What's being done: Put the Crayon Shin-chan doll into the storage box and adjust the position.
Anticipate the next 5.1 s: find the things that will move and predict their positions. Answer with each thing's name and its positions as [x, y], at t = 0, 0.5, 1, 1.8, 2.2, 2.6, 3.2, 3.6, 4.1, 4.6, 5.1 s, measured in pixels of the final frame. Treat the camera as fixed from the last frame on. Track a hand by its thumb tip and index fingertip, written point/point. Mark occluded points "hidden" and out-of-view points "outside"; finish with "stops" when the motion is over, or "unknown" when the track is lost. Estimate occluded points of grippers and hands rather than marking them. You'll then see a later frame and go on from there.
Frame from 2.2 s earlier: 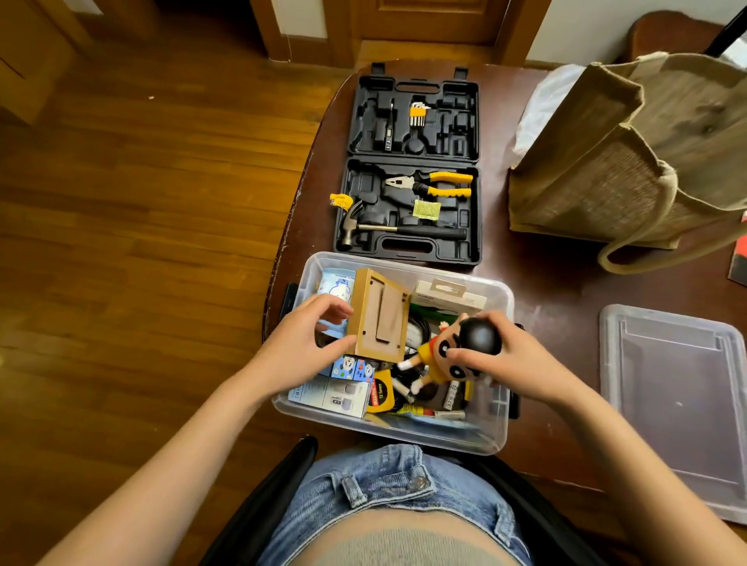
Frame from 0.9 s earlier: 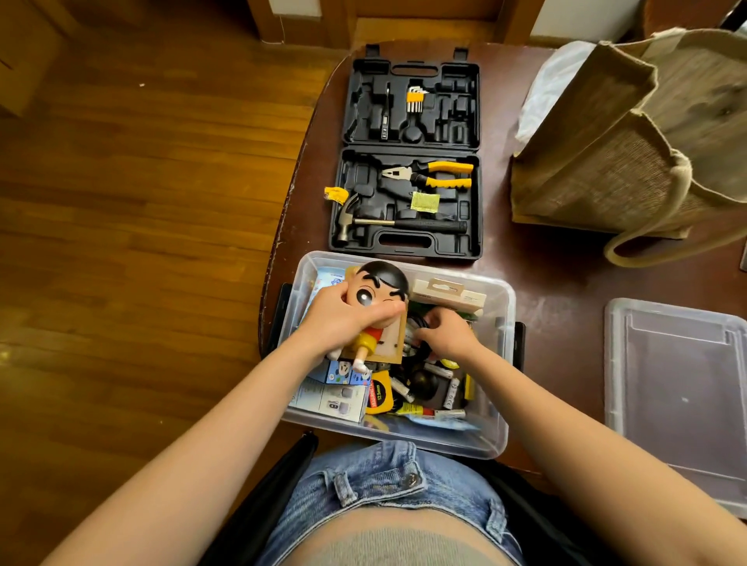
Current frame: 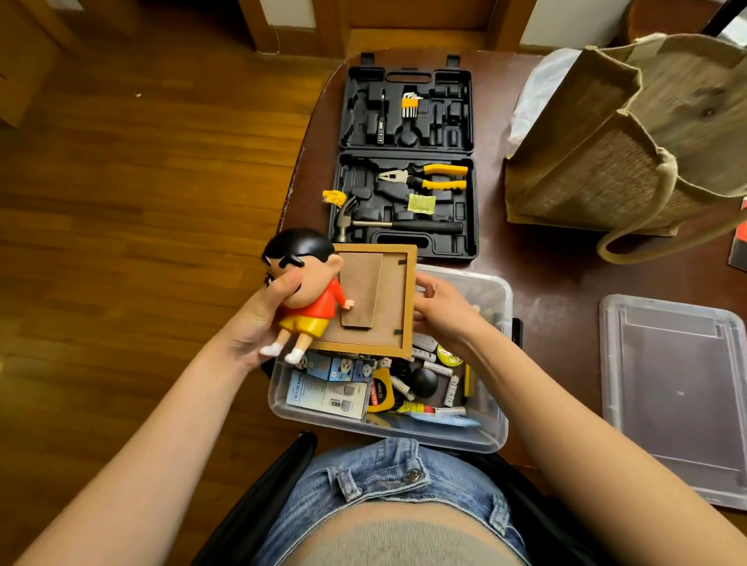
wooden photo frame: [364, 300] [370, 298] [366, 307] [347, 298] [352, 302] stops
white and green carton: [444, 302] [443, 306] [441, 304] [433, 324] [432, 299] [431, 297] [446, 291] [439, 300] stops
white charger with cable: hidden hidden hidden hidden [415, 333] [415, 333] [415, 333] [415, 333] [413, 333] [433, 397] [433, 397]
left hand: [300, 270]/[336, 261] [313, 282]/[345, 272] [304, 283]/[340, 275] [308, 281]/[321, 267] [323, 286]/[329, 270] [327, 288]/[332, 273] [329, 289]/[333, 274] [337, 289]/[335, 276] [331, 285]/[332, 275] stops
right hand: [391, 300]/[379, 280] [392, 318]/[380, 306] [390, 322]/[380, 317] [433, 358]/[428, 355] [458, 285]/[456, 286] [451, 299]/[450, 296] [420, 307]/[407, 278] [429, 311]/[416, 300] [423, 344]/[430, 335] [435, 353]/[433, 352] [457, 350]/[450, 344]

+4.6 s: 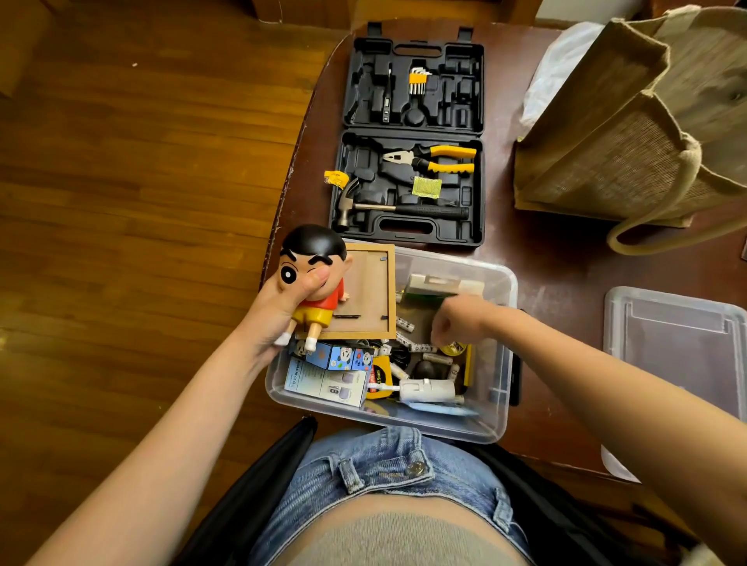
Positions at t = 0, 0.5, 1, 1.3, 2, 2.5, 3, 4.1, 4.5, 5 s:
white and green carton: [445, 289] [445, 289] [445, 289] [445, 289] [445, 289] [445, 289] [445, 289] [430, 280] [431, 281] [441, 281]
yellow utility knife: [469, 365] [469, 365] [469, 365] [468, 362] [415, 369] stops
white AA battery: [424, 348] [424, 348] [424, 348] [424, 348] [419, 328] [443, 315] [460, 306] stops
right hand: [436, 342]/[433, 341] [457, 340]/[451, 332] [458, 352]/[452, 341] [473, 358]/[478, 352] [425, 329]/[434, 328] [462, 312]/[456, 317] [448, 346]/[447, 349] [431, 271]/[431, 310] [439, 276]/[430, 311] [416, 311]/[409, 312]

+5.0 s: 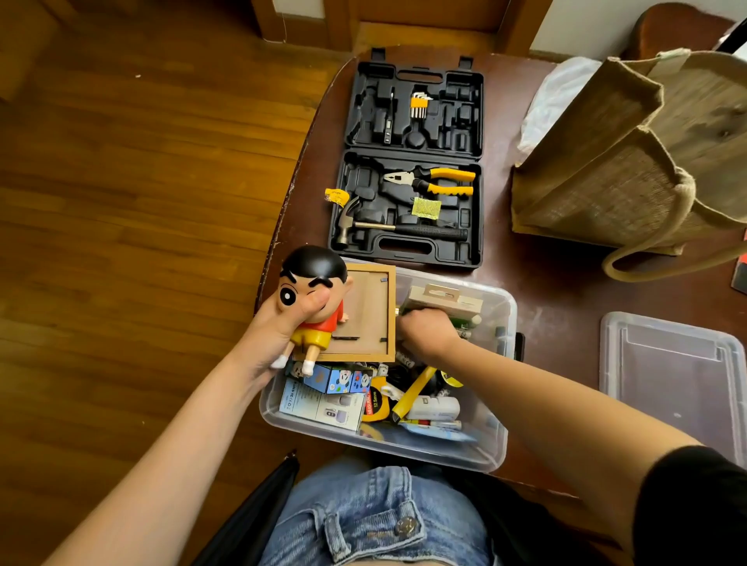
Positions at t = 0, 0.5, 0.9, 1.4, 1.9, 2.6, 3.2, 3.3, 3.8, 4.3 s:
Crayon Shin-chan doll: [312, 305] [311, 304] [309, 304] [310, 305] [309, 305] [295, 304] stops
left hand: [334, 298]/[334, 279] [329, 299]/[330, 281] [330, 301]/[331, 280] [326, 299]/[329, 282] [330, 300]/[329, 279] [300, 293]/[315, 278] [321, 297]/[328, 278] [318, 298]/[328, 279] [316, 299]/[332, 283] [315, 301]/[326, 282]
right hand: [413, 331]/[406, 332] [460, 335]/[453, 339] [438, 350]/[433, 348] [396, 339]/[394, 340] [457, 337]/[452, 339] [397, 329]/[396, 317] [455, 339]/[450, 342] [469, 338]/[462, 343] [465, 333]/[458, 337] [463, 336]/[458, 338]

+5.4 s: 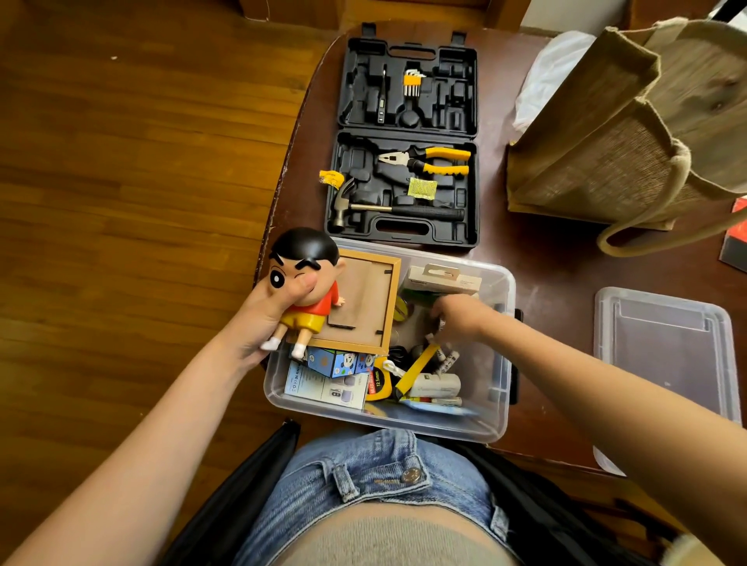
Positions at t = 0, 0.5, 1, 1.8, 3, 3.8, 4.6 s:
white charger with cable: [434, 385] [434, 385] [434, 385] [434, 385] [437, 385] [444, 380] [420, 318]
yellow utility knife: [417, 368] [420, 343] [399, 344] stops
right hand: [433, 340]/[433, 327] [442, 317]/[436, 316] [448, 334]/[450, 340] [458, 330]/[452, 332] [431, 389]/[444, 370] [438, 370]/[451, 372] [423, 302]/[433, 318]

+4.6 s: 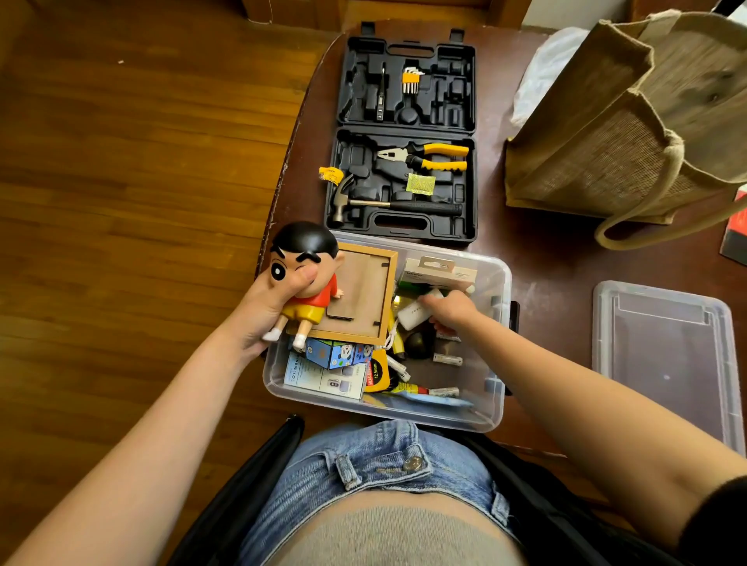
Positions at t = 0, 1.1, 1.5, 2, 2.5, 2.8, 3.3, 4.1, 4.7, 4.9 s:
right hand: [421, 295]/[431, 311] [456, 334]/[444, 334] [435, 347]/[437, 346] [444, 370]/[442, 367] [446, 356]/[438, 359] [451, 338]/[439, 341] [419, 368]/[427, 370] [448, 353]/[448, 349] [446, 352]/[447, 348] [447, 346]/[448, 344]

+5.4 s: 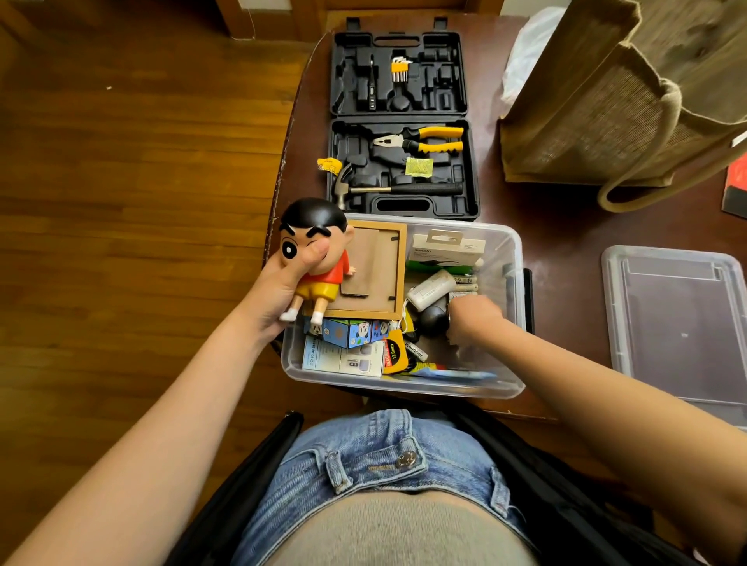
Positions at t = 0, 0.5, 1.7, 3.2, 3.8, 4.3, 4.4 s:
right hand: [454, 326]/[455, 323] [428, 338]/[425, 341] [439, 334]/[444, 335] [457, 353]/[464, 341] [459, 340]/[458, 337] [400, 312]/[403, 310] [394, 304]/[394, 298]

